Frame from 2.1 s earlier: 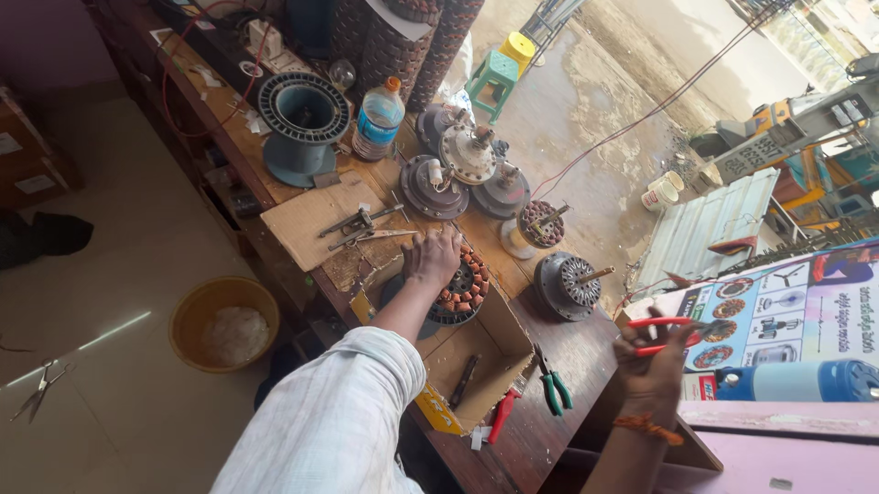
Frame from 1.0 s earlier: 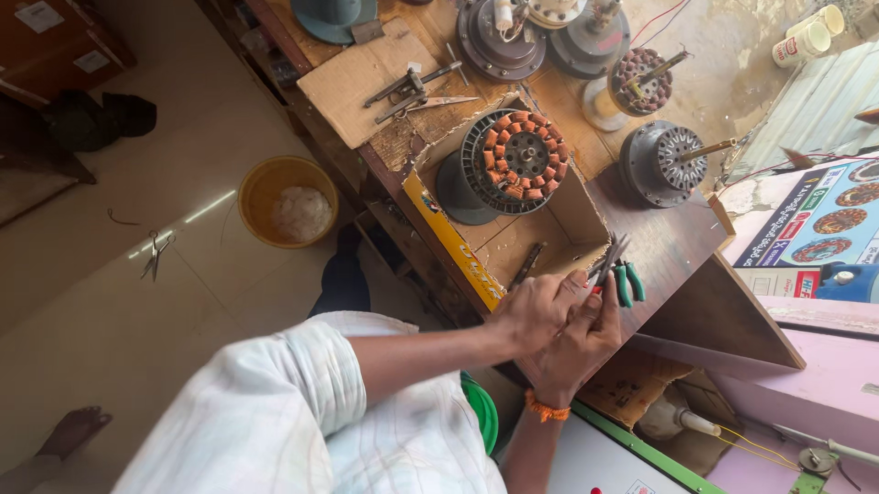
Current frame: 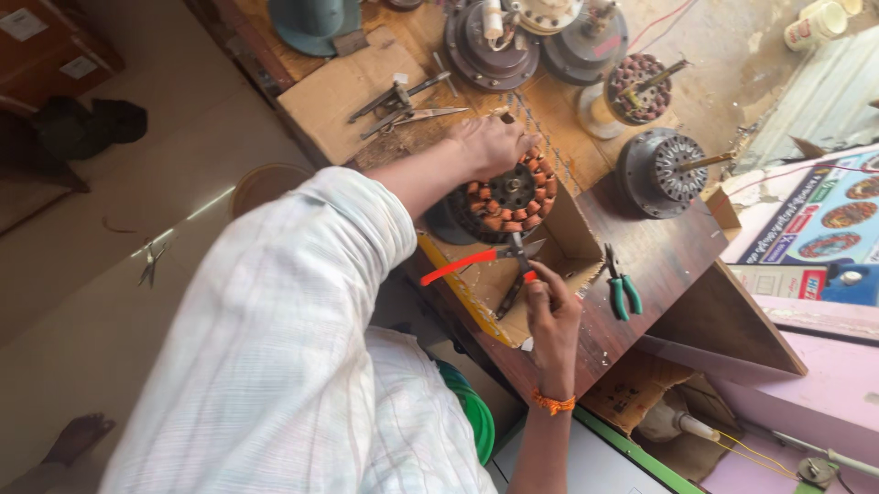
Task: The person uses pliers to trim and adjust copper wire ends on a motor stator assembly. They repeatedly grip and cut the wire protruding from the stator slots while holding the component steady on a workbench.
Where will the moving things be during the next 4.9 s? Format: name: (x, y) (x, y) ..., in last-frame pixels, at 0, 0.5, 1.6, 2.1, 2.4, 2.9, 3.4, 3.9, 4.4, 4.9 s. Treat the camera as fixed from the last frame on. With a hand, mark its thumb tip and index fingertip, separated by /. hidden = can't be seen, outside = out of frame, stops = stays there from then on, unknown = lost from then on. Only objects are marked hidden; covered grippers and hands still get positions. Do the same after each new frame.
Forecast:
red-handled cutting pliers: (515, 257) (479, 247) hidden hidden hidden (488, 232) (489, 237) (491, 255) (499, 248) (503, 245)
stator with copper coils: (512, 187) (497, 185) (516, 213) (509, 196) (509, 196) (509, 196) (509, 196) (523, 182) (519, 173) (524, 173)
left hand: (539, 137)/(517, 137) (528, 157)/(515, 144) (527, 177)/(505, 154) (413, 191)/(416, 170) unknown
right hand: (533, 280)/(528, 261) (500, 272)/(501, 262) unknown

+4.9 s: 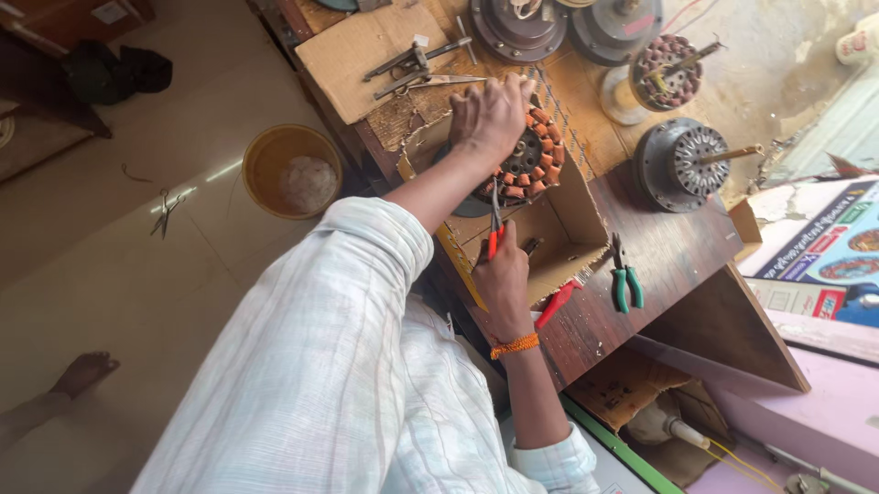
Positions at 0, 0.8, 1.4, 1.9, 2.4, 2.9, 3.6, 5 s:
red-handled cutting pliers: (496, 229) (614, 265) (567, 263) (507, 246) (503, 245) (506, 228) (507, 222) (508, 210)
left hand: (527, 82)/(506, 90) (570, 266)/(567, 288) (526, 246)/(502, 264) (532, 121)/(516, 93) (545, 116)/(537, 88) (546, 117)/(529, 99) (566, 111)/(529, 109) (581, 119)/(537, 116)
right hand: (486, 246)/(495, 238) (633, 286)/(611, 253) (564, 292)/(571, 265) (517, 273)/(512, 252) (516, 271)/(507, 253) (519, 256)/(506, 242) (516, 235)/(504, 237) (532, 240)/(527, 228)

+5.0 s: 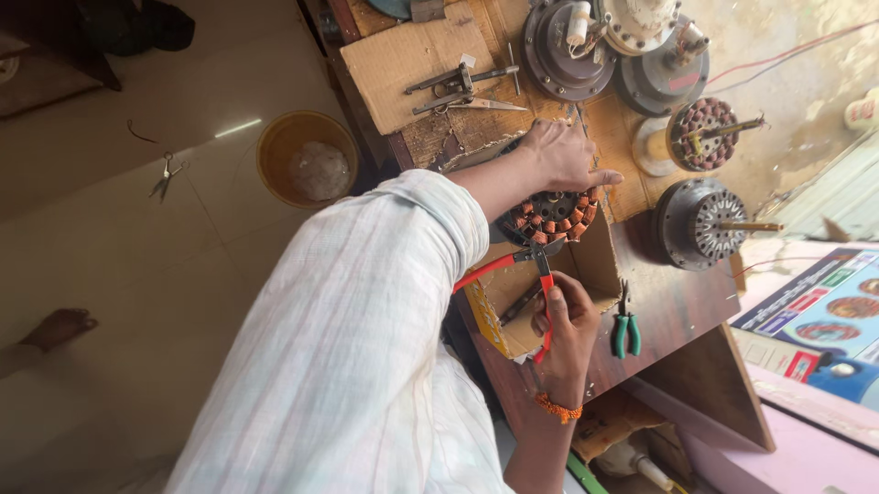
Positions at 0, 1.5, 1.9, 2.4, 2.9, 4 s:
red-handled cutting pliers: (533, 258) (526, 268) (521, 266) (517, 280) (513, 276) (545, 387)
left hand: (621, 182)/(574, 166) (447, 307)/(440, 312) (466, 286)/(446, 284) (538, 252)/(504, 159) (545, 245)/(513, 153) (542, 244)/(511, 150)
right hand: (553, 292)/(549, 277) (524, 304)/(509, 281) (518, 292)/(471, 267) (509, 303)/(471, 278) (495, 302)/(471, 277) (526, 387)/(520, 374)

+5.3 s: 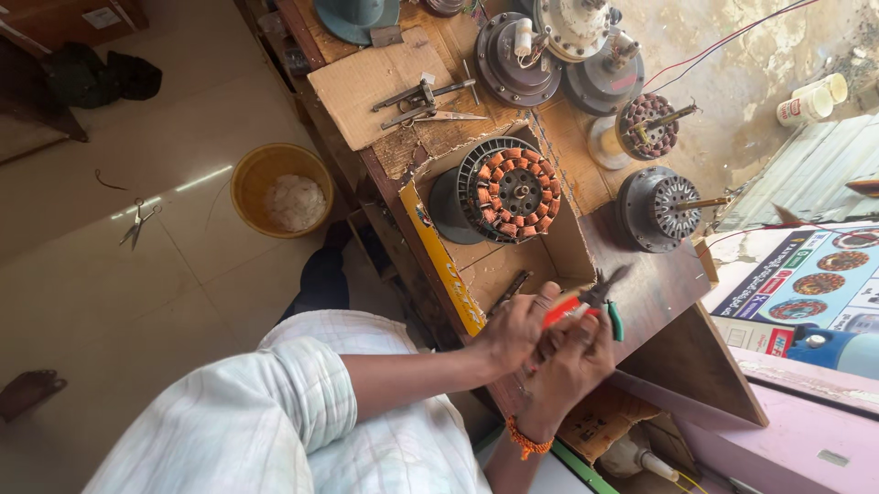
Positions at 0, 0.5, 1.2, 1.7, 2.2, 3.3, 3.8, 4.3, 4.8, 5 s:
red-handled cutting pliers: (585, 302) (539, 276) (510, 269) (509, 257) (501, 264) (498, 249) stops
left hand: (550, 288)/(547, 336) (504, 275)/(497, 322) (523, 164)/(504, 129) (495, 254)/(552, 177) (475, 238)/(558, 187) (551, 150)/(533, 145) (551, 158)/(535, 154) (554, 161)/(535, 158) (481, 168)/(466, 174) (436, 263)/(421, 277)
right hand: (588, 317)/(575, 303) (546, 300)/(543, 279) (528, 294)/(517, 280) (535, 281)/(519, 282) (518, 292)/(491, 287) (509, 252)/(501, 270) (513, 270)/(529, 242) (505, 266)/(525, 236) (511, 278)/(504, 259) (519, 287)/(507, 262)

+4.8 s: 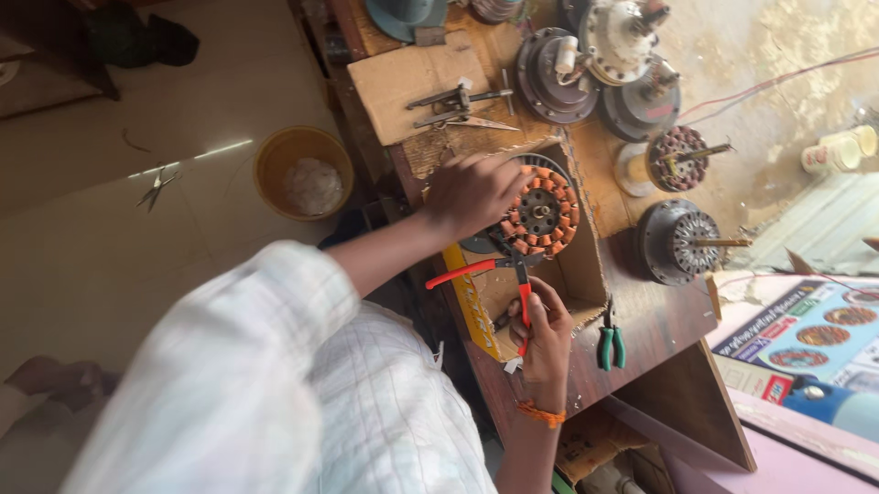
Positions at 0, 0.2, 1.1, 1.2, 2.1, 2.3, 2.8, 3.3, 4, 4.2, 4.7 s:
red-handled cutting pliers: (514, 266) (520, 264) (505, 273) (496, 271) (546, 371) (547, 412) (578, 381) (587, 332) (518, 277) (519, 272) (521, 265)
left hand: (523, 182)/(506, 185) (460, 268)/(443, 279) (520, 247)/(502, 204) (530, 248)/(523, 169) (528, 237)/(493, 166) (527, 230)/(511, 162) (514, 301)/(509, 309) (561, 334)/(559, 357) (534, 183)/(515, 181) (544, 170)/(530, 172) (579, 159)/(547, 158)
right hand: (533, 295)/(528, 275) (540, 305)/(531, 278) (503, 287)/(459, 276) (491, 288)/(455, 277) (552, 363)/(541, 362) (567, 397)/(560, 396) (578, 368)/(544, 353) (599, 337)/(576, 334) (529, 309)/(516, 298) (531, 301)/(518, 290) (534, 292)/(518, 291)

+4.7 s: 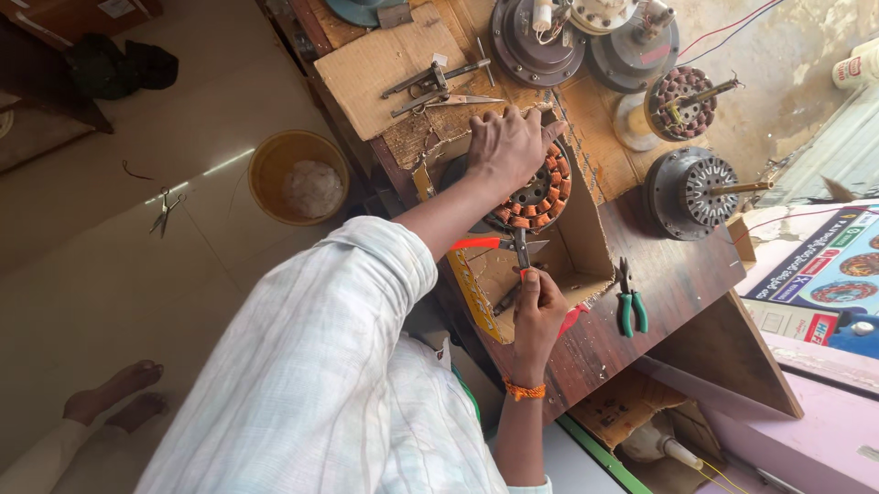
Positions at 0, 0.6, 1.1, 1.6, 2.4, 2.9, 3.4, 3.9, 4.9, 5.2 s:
red-handled cutting pliers: (516, 247) (516, 243) (500, 247) (493, 251) (489, 261) (488, 263) (480, 260) (547, 333) (603, 335) (550, 296)
stator with copper coils: (529, 185) (535, 185) (531, 198) (518, 197) (518, 197) (530, 194) (527, 188) (530, 192) (516, 199) (516, 199)
left hand: (562, 125)/(529, 128) (559, 131)/(537, 126) (580, 157)/(545, 158) (487, 155)/(479, 154) (452, 294)/(431, 301) (528, 139)/(501, 140) (521, 119)/(508, 132) (538, 123)/(509, 131) (582, 353)/(567, 352) (529, 299)/(498, 319)
right hand: (533, 274)/(518, 274) (523, 284)/(522, 268) (511, 277)/(517, 256) (510, 290)/(509, 266) (496, 282)/(453, 273) (487, 281)/(453, 268) (456, 268)/(456, 269) (556, 329)/(530, 330) (606, 359)/(578, 343) (554, 314)/(535, 317)

